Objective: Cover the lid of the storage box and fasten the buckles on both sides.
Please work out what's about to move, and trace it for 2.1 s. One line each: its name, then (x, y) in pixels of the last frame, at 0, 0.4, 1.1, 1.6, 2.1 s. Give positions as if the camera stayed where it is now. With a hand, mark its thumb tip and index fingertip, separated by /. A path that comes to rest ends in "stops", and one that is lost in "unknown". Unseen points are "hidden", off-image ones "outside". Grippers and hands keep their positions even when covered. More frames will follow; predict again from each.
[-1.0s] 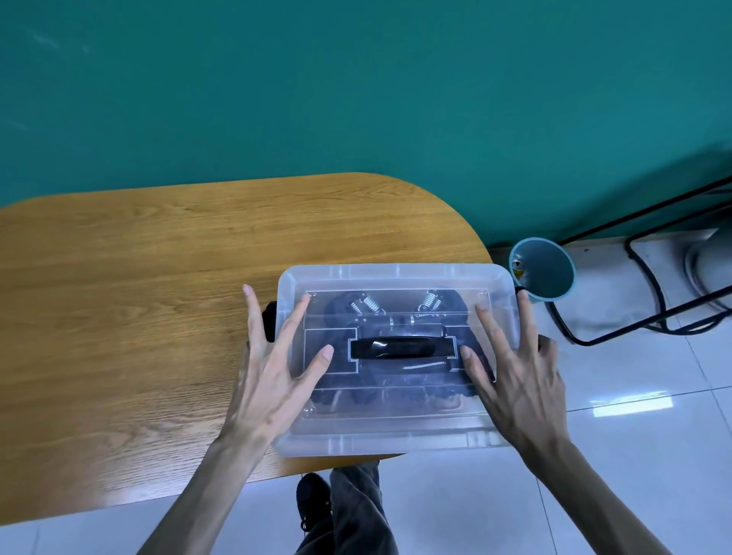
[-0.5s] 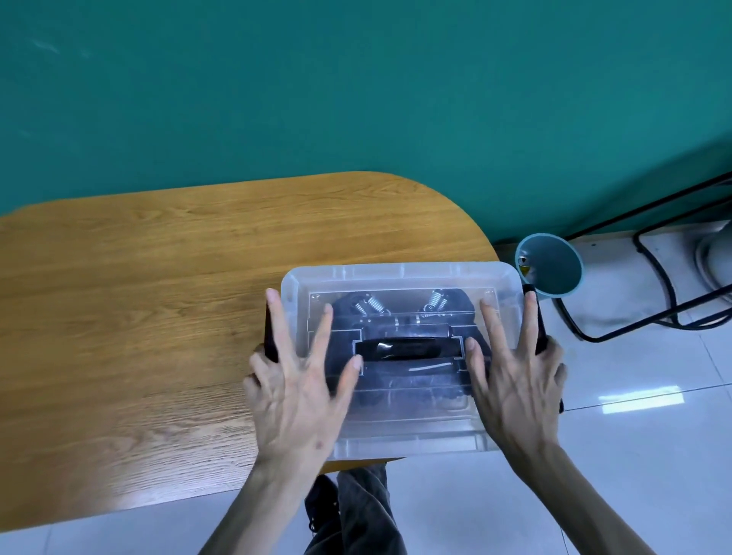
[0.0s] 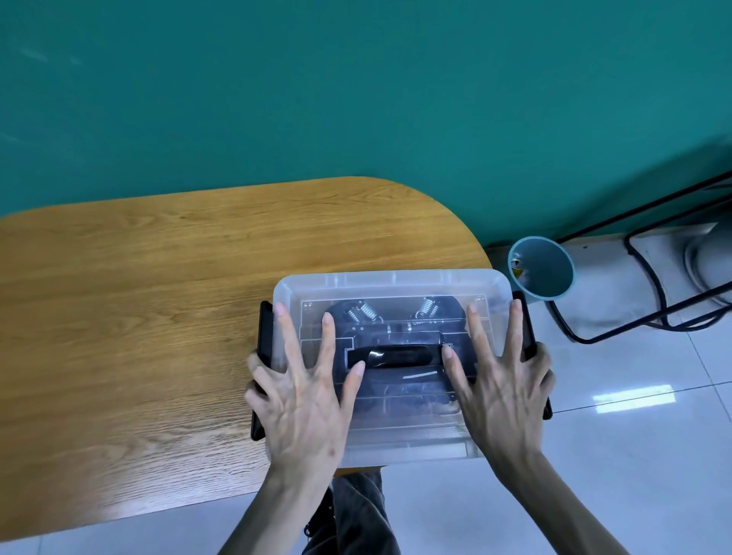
left hand: (360, 364)/(325, 318) (360, 363)/(329, 318) (355, 363)/(325, 322) (358, 363)/(327, 317) (357, 345)/(328, 328)
right hand: (450, 352)/(476, 311) (449, 353)/(477, 311) (462, 351)/(473, 315) (439, 358)/(449, 315) (419, 363)/(429, 340)

